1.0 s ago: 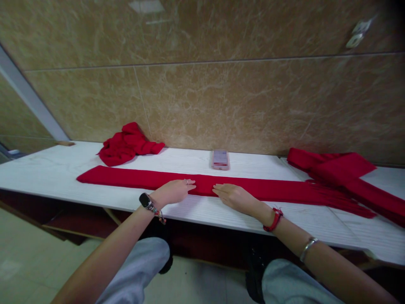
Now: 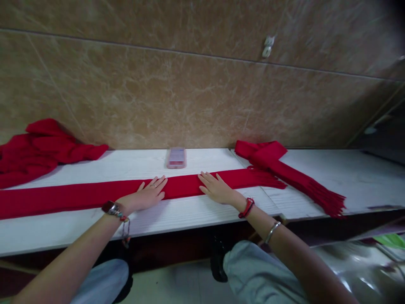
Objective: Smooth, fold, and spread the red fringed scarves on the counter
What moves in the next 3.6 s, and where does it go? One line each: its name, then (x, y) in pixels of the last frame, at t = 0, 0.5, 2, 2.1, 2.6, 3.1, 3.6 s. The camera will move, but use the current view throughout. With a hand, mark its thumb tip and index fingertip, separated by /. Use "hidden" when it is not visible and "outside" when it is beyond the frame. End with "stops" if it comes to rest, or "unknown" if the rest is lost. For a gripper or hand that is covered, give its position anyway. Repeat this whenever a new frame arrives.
long red fringed scarf: (134, 190) (141, 188) (149, 189) (148, 189) (147, 190) (148, 190) (145, 192)
left hand: (164, 192)/(167, 181) (184, 184)/(184, 177) (212, 188)/(219, 185) (211, 192)/(220, 189) (220, 195)/(225, 185) (213, 196)/(217, 186) (203, 188)/(207, 180)
right hand: (201, 189)/(198, 177) (244, 185)/(240, 181) (257, 181)/(248, 178) (258, 186)/(249, 185) (264, 184)/(252, 182) (268, 186)/(251, 180) (228, 183)/(223, 175)

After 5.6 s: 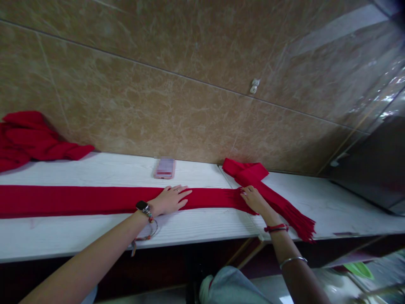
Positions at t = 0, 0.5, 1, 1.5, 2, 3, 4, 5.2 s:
long red fringed scarf: (123, 200) (123, 200) (125, 198) (121, 199) (123, 199) (117, 200) (121, 200) (107, 201)
left hand: (187, 200)/(193, 192) (187, 200)/(192, 192) (187, 200)/(192, 192) (187, 201)/(192, 193) (187, 200)/(192, 192) (188, 201)/(192, 193) (189, 211)/(195, 203) (141, 219)/(148, 199)
right hand: (240, 192)/(238, 187) (233, 191)/(230, 192) (225, 187)/(221, 183) (228, 193)/(225, 183) (240, 204)/(237, 189) (220, 193)/(220, 184) (217, 206)/(206, 199) (164, 209)/(161, 196)

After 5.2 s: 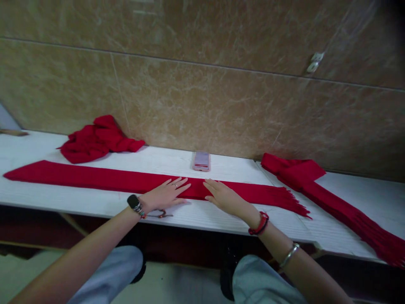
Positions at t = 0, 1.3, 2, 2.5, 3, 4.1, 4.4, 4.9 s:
long red fringed scarf: (161, 184) (153, 184) (155, 185) (155, 187) (145, 186) (145, 186) (152, 188) (153, 188)
left hand: (187, 203)/(191, 187) (170, 192)/(178, 191) (179, 204)/(188, 193) (148, 189)/(157, 182) (113, 187)/(121, 178) unknown
right hand: (206, 197)/(202, 185) (210, 197)/(201, 192) (195, 204)/(191, 188) (169, 189)/(168, 177) (155, 193)/(155, 183) (119, 199)/(115, 189) (119, 198)/(115, 189) (125, 193)/(115, 192)

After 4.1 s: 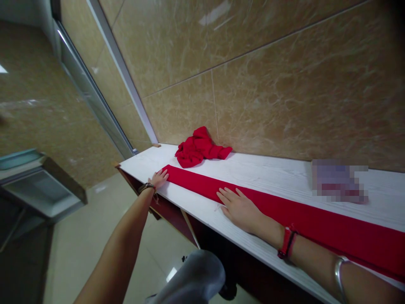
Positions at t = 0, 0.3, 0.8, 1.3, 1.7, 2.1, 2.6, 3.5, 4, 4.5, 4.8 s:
long red fringed scarf: (247, 199) (248, 200) (250, 201) (250, 201) (250, 202) (248, 200) (247, 200) (251, 198) (261, 201) (276, 205) (272, 203)
right hand: (222, 207)/(217, 194) (222, 206)/(216, 195) (228, 202)/(217, 197) (229, 201)/(217, 196) (227, 204)/(217, 201) (221, 209)/(213, 198) (220, 209)/(214, 196) (213, 193)/(217, 182) (381, 245)/(364, 222) outside unknown

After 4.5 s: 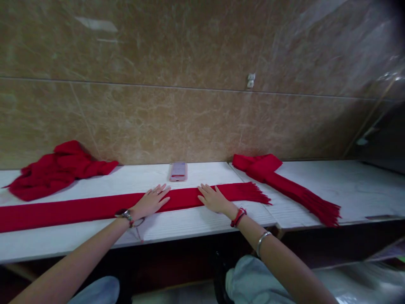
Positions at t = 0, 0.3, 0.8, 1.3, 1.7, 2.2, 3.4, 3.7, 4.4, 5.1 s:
long red fringed scarf: (140, 203) (141, 203) (140, 202) (140, 204) (139, 205) (138, 203) (139, 200) (138, 201) (138, 201) (130, 203)
left hand: (169, 199)/(171, 189) (167, 199)/(169, 189) (170, 199)/(172, 187) (166, 194)/(164, 193) (158, 197)/(157, 195) (146, 198)/(147, 194) (131, 198)/(136, 192) (124, 198)/(128, 193) unknown
right hand: (199, 197)/(197, 187) (241, 190)/(236, 188) (201, 190)/(198, 185) (206, 192)/(204, 189) (214, 192)/(211, 189) (218, 188)/(216, 187) (207, 187)/(204, 184) (208, 187)/(205, 185) (221, 185)/(222, 185) (179, 186)/(170, 185)

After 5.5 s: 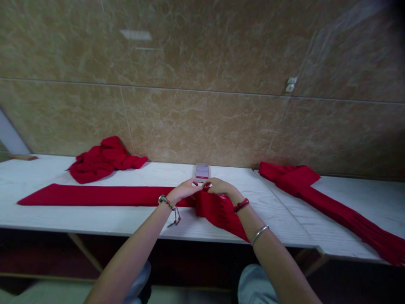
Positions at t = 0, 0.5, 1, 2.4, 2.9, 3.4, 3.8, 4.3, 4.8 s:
long red fringed scarf: (165, 196) (184, 198) (176, 178) (165, 198) (158, 195) (163, 194) (163, 194) (169, 196) (177, 195)
left hand: (205, 188)/(202, 188) (170, 185)/(177, 182) (145, 141)/(151, 144) unknown
right hand: (209, 193)/(201, 189) (196, 194)/(194, 188) (189, 174)/(190, 169) (232, 203)/(232, 204) (239, 192)/(236, 193) (241, 182)/(246, 184) (244, 193)/(242, 186) (256, 191)/(252, 183) (271, 208)/(261, 202)

